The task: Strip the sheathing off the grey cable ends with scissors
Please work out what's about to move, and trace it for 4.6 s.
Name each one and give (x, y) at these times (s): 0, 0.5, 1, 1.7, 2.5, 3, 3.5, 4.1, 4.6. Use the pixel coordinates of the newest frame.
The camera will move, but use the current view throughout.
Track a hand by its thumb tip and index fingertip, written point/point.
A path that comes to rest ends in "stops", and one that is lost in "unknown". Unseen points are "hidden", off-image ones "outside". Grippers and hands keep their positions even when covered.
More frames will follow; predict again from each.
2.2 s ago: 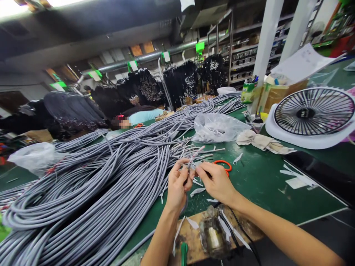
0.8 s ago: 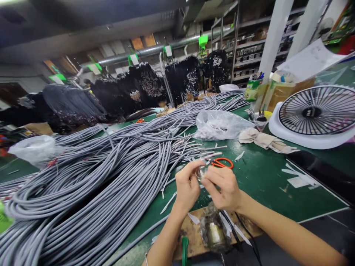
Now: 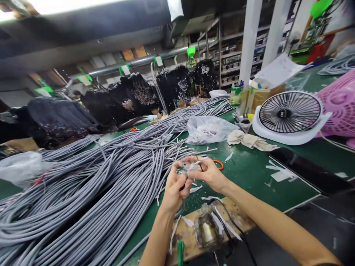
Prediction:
grey cable: (186, 169) (189, 169) (187, 170) (189, 169) (182, 170) (183, 173) (181, 171) (187, 177) (189, 171)
small dark and red cutting blade: hidden hidden hidden hidden hidden (205, 168) (207, 168) (209, 168) (208, 162)
left hand: (187, 172)/(183, 167) (191, 169)/(195, 177) (186, 169)/(191, 181) (190, 170)/(195, 180) (183, 171)/(189, 179) (188, 170)/(187, 170) (182, 167)/(185, 161) (187, 167)/(191, 172) (189, 169)/(190, 169)
right hand: (188, 173)/(185, 166) (192, 166)/(196, 171) (203, 151)/(202, 150) (190, 168)/(193, 153) (214, 140)/(215, 144) (190, 169)/(191, 171) (189, 181)/(187, 188) (199, 164)/(196, 166) (197, 161)/(195, 160)

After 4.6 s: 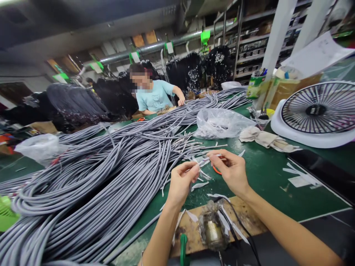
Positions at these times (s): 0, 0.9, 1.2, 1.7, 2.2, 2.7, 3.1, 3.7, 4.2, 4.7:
grey cable: (199, 167) (200, 166) (203, 169) (204, 175) (195, 171) (192, 172) (194, 173) (186, 167) (191, 173) (197, 170)
small dark and red cutting blade: (221, 159) (233, 158) (231, 159) (224, 167) (217, 175) (215, 176) (212, 176) hidden hidden (214, 170)
left hand: (198, 164)/(199, 165) (197, 166)/(200, 170) (204, 170)/(207, 169) (208, 175)/(211, 171) (197, 171)/(200, 170) (195, 173)/(197, 169) (198, 173)/(198, 168) (185, 165)/(189, 166) (195, 174)/(200, 174) (196, 172)/(202, 169)
right hand: (208, 157)/(205, 156) (219, 155)/(212, 154) (217, 155)/(216, 160) (212, 154)/(223, 170) (204, 167)/(206, 180) (203, 169)/(209, 184) (202, 169)/(206, 183) (197, 165)/(189, 162) (198, 169)/(208, 175) (202, 166)/(201, 171)

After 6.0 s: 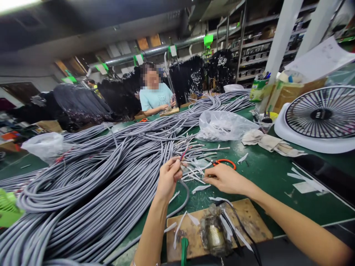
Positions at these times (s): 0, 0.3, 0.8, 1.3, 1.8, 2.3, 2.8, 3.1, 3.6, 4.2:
orange-handled scissors: (222, 163) (222, 163) (222, 163) (222, 163) (218, 166) (216, 168) (212, 166) (211, 178) (221, 168) (217, 170)
grey cable: (180, 164) (179, 165) (197, 168) (188, 169) (196, 169) (190, 168) (178, 169) (185, 177) (183, 174) (197, 167)
small dark and red cutting blade: (210, 176) (210, 175) (211, 174) (208, 174) (213, 170) (202, 179) (202, 179) hidden hidden hidden
left hand: (183, 160)/(185, 159) (181, 164)/(183, 158) (199, 171)/(201, 164) (190, 166)/(190, 159) (200, 169)/(203, 162) (192, 167)/(195, 157) (185, 168)/(179, 166) (191, 178)/(190, 183) (189, 172)/(191, 173) (198, 167)/(200, 161)
right hand: (205, 180)/(209, 186) (205, 185)/(206, 190) (198, 171)/(198, 173) (199, 173)/(198, 180) (199, 169)/(202, 175) (218, 169)/(218, 169) (210, 166)/(209, 167) (200, 180)/(211, 176) (205, 168)/(219, 172) (203, 170)/(210, 169)

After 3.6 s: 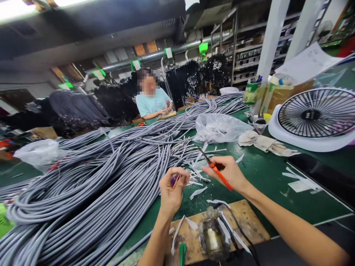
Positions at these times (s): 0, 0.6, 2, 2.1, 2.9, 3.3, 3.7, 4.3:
orange-handled scissors: (216, 170) (211, 172) (208, 182) (206, 182) (215, 168) (221, 172) stops
grey cable: (179, 177) (193, 170) (182, 173) (184, 175) (167, 197) hidden hidden hidden
left hand: (185, 176)/(186, 176) (194, 170)/(196, 164) (186, 176)/(183, 185) (187, 178)/(185, 189) (162, 196)/(170, 197) unknown
right hand: (201, 171)/(215, 175) (198, 173)/(206, 172) (197, 179)/(206, 179) (197, 181)/(205, 182) (209, 165)/(218, 170) (200, 180)/(200, 180) (206, 179)/(203, 179) (201, 169)/(202, 174)

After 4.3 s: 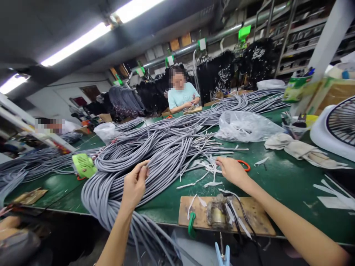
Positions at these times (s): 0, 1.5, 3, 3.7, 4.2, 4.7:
grey cable: (145, 166) (213, 153) (212, 159) (212, 159) (211, 160) (214, 162)
small dark and red cutting blade: hidden (237, 163) (233, 165) stops
left hand: (148, 166)/(152, 160) (215, 156)/(218, 151) (214, 159)/(216, 153) (215, 160)/(216, 156) (213, 160)/(215, 155) (217, 163)/(219, 158)
right hand: (218, 161)/(218, 165) (230, 155)/(227, 160) (223, 159)/(223, 166) stops

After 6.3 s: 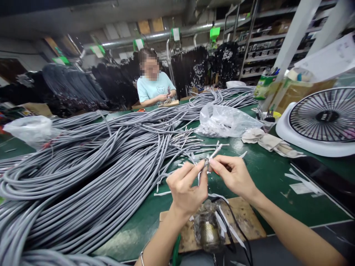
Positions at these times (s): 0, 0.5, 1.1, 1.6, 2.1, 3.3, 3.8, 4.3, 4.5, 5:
grey cable: (204, 164) (201, 168) (199, 165) (199, 168) (197, 163) (201, 163) (196, 160) (198, 163) (198, 162) (188, 160)
small dark and red cutting blade: (226, 168) (247, 163) (222, 171) (222, 171) (221, 170) (221, 170) (220, 169) (222, 169) (221, 173) (214, 173)
left hand: (204, 170)/(207, 161) (202, 166)/(205, 163) (203, 169)/(204, 162) (203, 165)/(205, 164) (200, 166)/(203, 162) (203, 166)/(206, 160) (194, 160)/(199, 158) (197, 164)/(203, 163) (198, 162)/(204, 164) (190, 158)/(196, 164)
right hand: (210, 163)/(212, 175) (225, 159)/(221, 166) (210, 164)/(209, 173) (204, 189)/(203, 198) (209, 162)/(212, 174) (208, 166)/(207, 177) (211, 161)/(207, 167) (210, 161)/(210, 171) (208, 166)/(206, 174) (200, 164)/(199, 171)

